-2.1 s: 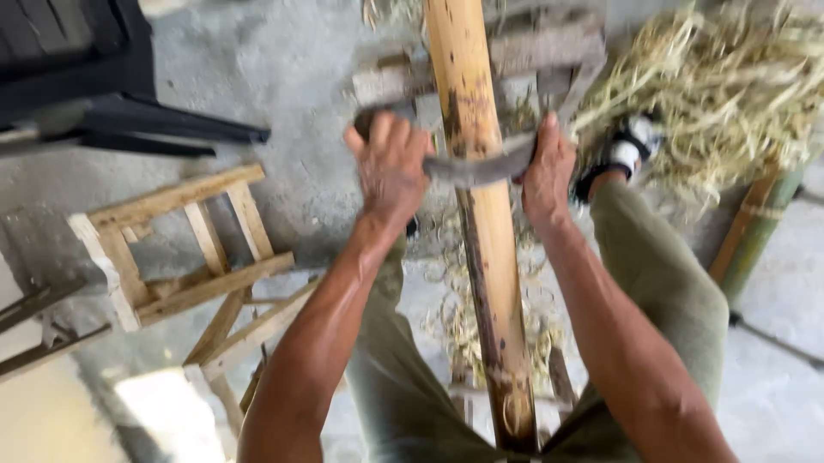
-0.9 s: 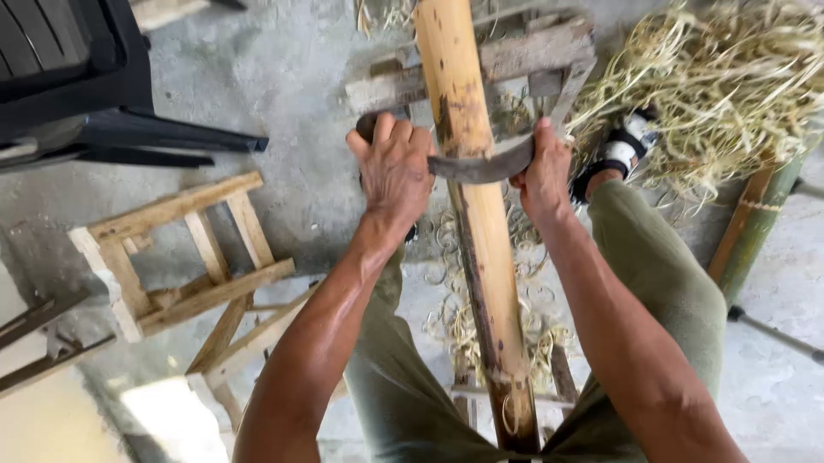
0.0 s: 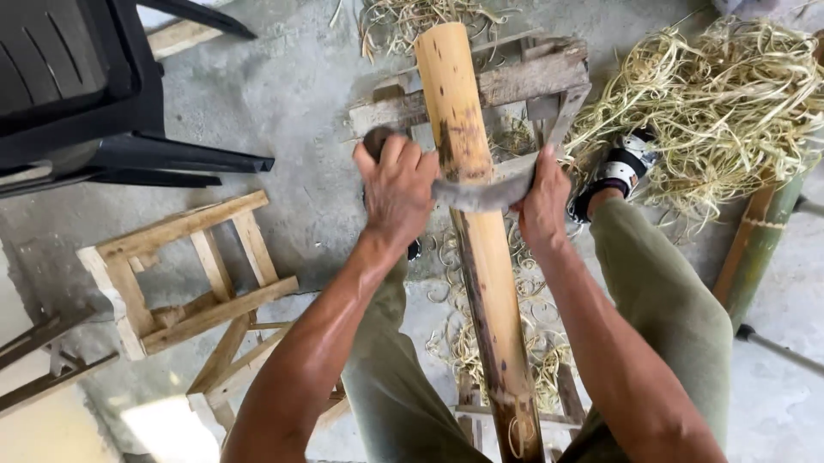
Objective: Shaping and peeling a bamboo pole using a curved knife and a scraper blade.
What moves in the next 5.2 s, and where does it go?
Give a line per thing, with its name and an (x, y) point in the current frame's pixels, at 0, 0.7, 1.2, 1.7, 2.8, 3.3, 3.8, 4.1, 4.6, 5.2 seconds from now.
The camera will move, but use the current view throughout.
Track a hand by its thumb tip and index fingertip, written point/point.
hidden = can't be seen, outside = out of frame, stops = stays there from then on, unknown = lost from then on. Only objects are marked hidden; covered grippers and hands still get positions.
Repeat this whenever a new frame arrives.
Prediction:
curved knife with wooden handle: (461, 195) (459, 181) (458, 197) (461, 180) (462, 201) (462, 206) (461, 180) (466, 181) (467, 166) (287, 297)
left hand: (428, 159)/(430, 161) (428, 162)/(423, 172) (429, 161)/(426, 167) (431, 153)/(426, 159) (432, 160)/(427, 174) (434, 171)/(431, 173) (424, 157)/(426, 161) (430, 144)/(433, 153) (431, 147)/(434, 151) (308, 320)/(310, 323)
right hand: (553, 146)/(533, 170) (546, 139)/(534, 164) (544, 149)/(526, 162) (553, 132)/(527, 152) (545, 149)/(521, 154) (545, 154)/(534, 175) (542, 142)/(530, 166) (550, 135)/(530, 146) (552, 137)/(528, 147) (438, 205)/(475, 155)

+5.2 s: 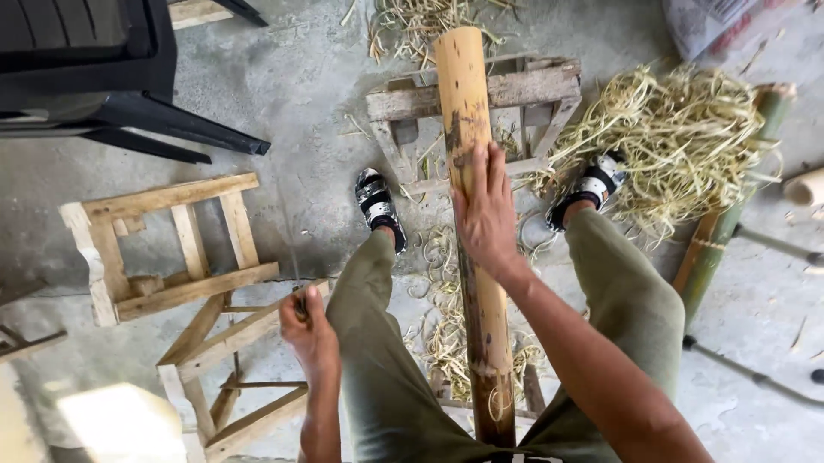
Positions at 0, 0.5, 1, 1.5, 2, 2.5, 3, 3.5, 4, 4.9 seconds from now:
curved knife with wooden handle: (296, 268) (341, 247) (351, 253) (349, 267) (343, 256) (329, 272) (287, 314) (246, 342) (367, 246) (474, 64)
partly peeled bamboo pole: (478, 238) (476, 215) (493, 217) (491, 232) (488, 210) (497, 215) (496, 223) (489, 221) (489, 227) (478, 193)
left hand: (315, 291)/(313, 298) (331, 277)/(321, 278) (342, 280)/(332, 279) (336, 293)/(321, 292) (332, 287)/(316, 286) (321, 299)/(307, 299) (298, 321)/(299, 323) (284, 362)/(301, 360) (352, 282)/(354, 288) (458, 80)/(432, 88)
right hand: (453, 186)/(488, 146) (426, 193)/(451, 140) (451, 303)/(504, 273) (453, 302)/(499, 280) (460, 293)/(493, 266) (470, 289)/(514, 269) (472, 296)/(513, 273) (469, 290)/(511, 265) (479, 289)/(514, 259) (505, 71)/(535, 67)

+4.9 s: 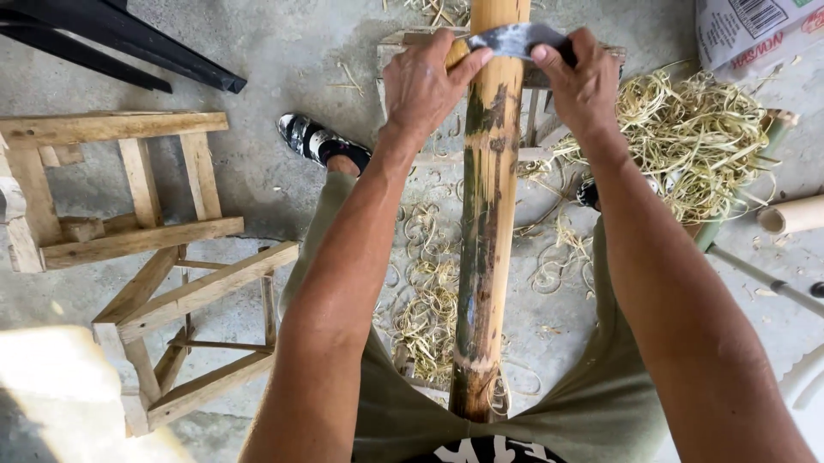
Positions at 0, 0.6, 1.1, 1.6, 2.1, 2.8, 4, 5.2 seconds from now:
curved knife with wooden handle: (505, 40) (506, 49) (498, 37) (498, 92) (489, 86) (492, 65) (472, 161) (482, 180)
left hand: (490, 54)/(455, 58) (494, 60)/(452, 58) (482, 48)/(451, 51) (479, 96)/(452, 103) (471, 91)/(445, 100) (467, 79)/(442, 84) (451, 177)/(438, 187) (460, 191)/(438, 205)
right hand: (536, 55)/(562, 58) (538, 64)/(549, 63) (538, 52)/(553, 68) (549, 92)/(549, 102) (539, 82)/(540, 97) (537, 69)/(558, 86) (524, 156)/(542, 177) (526, 191)/(532, 199)

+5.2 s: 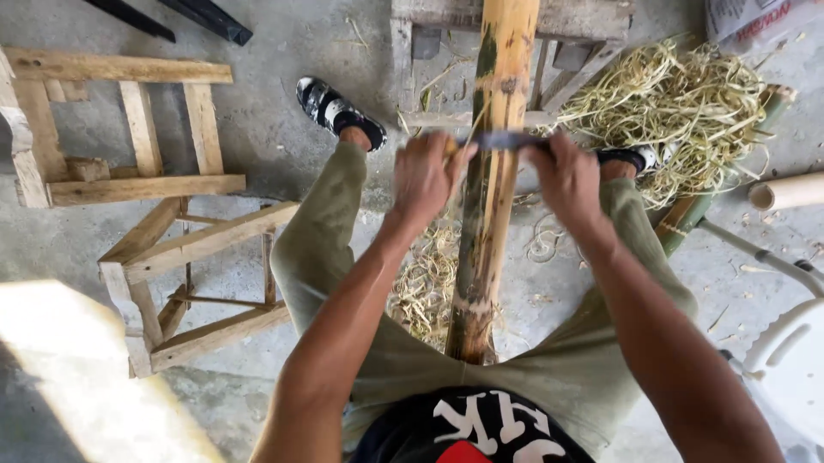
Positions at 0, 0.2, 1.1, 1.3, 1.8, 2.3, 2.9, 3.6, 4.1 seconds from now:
curved knife with wooden handle: (493, 139) (514, 84) (511, 109) (527, 76) (500, 232) (528, 94) (496, 277) (521, 115) (480, 235)
left hand: (472, 149)/(448, 164) (490, 91)/(464, 92) (493, 117)/(465, 121) (509, 91)/(480, 82) (488, 242)/(464, 233) (510, 108)/(489, 109) (480, 284)/(464, 273) (502, 124)/(481, 113) (464, 242)/(450, 232)
right hand: (536, 149)/(540, 160) (544, 93)/(564, 107) (545, 117)/(556, 128) (548, 93)/(575, 102) (535, 240)/(550, 252) (556, 105)/(568, 110) (526, 282)/(536, 289) (550, 127)/(567, 137) (513, 249)/(526, 258)

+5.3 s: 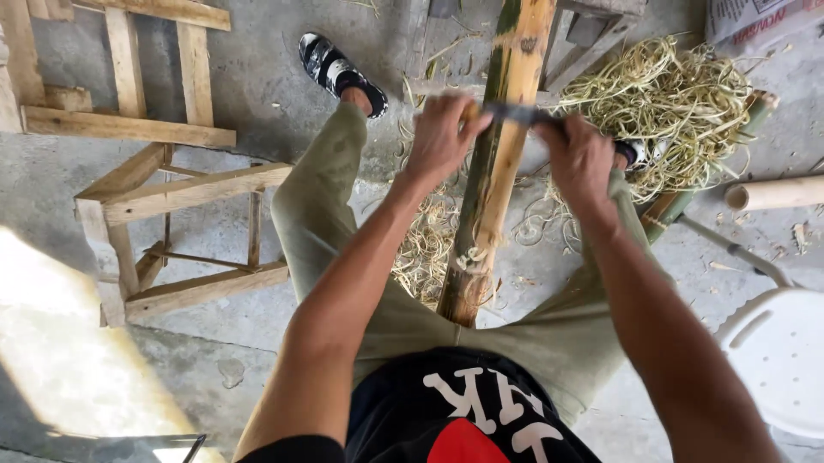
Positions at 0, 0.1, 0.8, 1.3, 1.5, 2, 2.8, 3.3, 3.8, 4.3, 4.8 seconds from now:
curved knife with wooden handle: (507, 112) (527, 42) (479, 227) (510, 55) (511, 60) (461, 243) (501, 116) (469, 180) (504, 104) (483, 208) (491, 216)
left hand: (489, 118)/(475, 105) (509, 54)/(491, 40) (464, 231)/(454, 217) (491, 60)/(474, 57) (493, 68)/(476, 62) (444, 241)/(436, 231) (481, 117)/(468, 107) (448, 182)/(440, 177) (484, 110)/(463, 95) (461, 214)/(443, 213) (469, 228)/(451, 214)
right hand: (544, 123)/(559, 138) (565, 56)/(580, 67) (510, 246)/(527, 262) (545, 61)/(566, 74) (553, 68)/(571, 87) (491, 265)/(513, 273) (537, 131)/(555, 153) (505, 195)/(523, 209) (533, 121)/(565, 133) (512, 222)/(530, 224) (519, 228)/(535, 238)

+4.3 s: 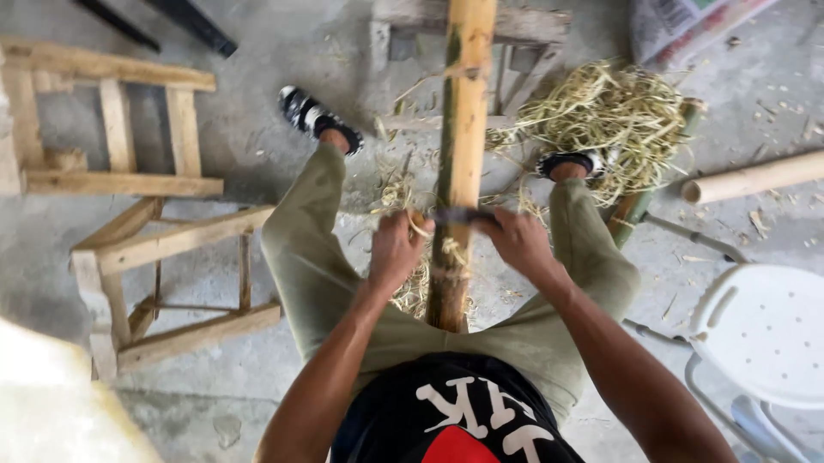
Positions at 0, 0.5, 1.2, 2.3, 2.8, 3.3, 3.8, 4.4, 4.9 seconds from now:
curved knife with wooden handle: (451, 215) (459, 222) (336, 161) (291, 192) (347, 251) (271, 265) (339, 244) (373, 88) (406, 17)
partly peeled bamboo pole: (463, 141) (463, 141) (463, 141) (463, 141) (463, 141) (463, 141) (469, 160) (482, 120) (478, 98)
left hand: (432, 222)/(417, 224) (440, 233)/(423, 224) (341, 228)/(338, 232) (303, 248)/(306, 254) (368, 267)/(344, 256) (300, 278)/(278, 269) (362, 276)/(338, 271) (405, 139)/(401, 149) (427, 75)/(407, 82)
right hand: (478, 224)/(495, 226) (485, 229)/(501, 237) (502, 233)/(512, 208) (471, 268)/(491, 258) (470, 263)/(479, 261) (461, 246)/(492, 218) (449, 246)/(486, 218) (453, 177)/(504, 148) (454, 163)/(503, 141)

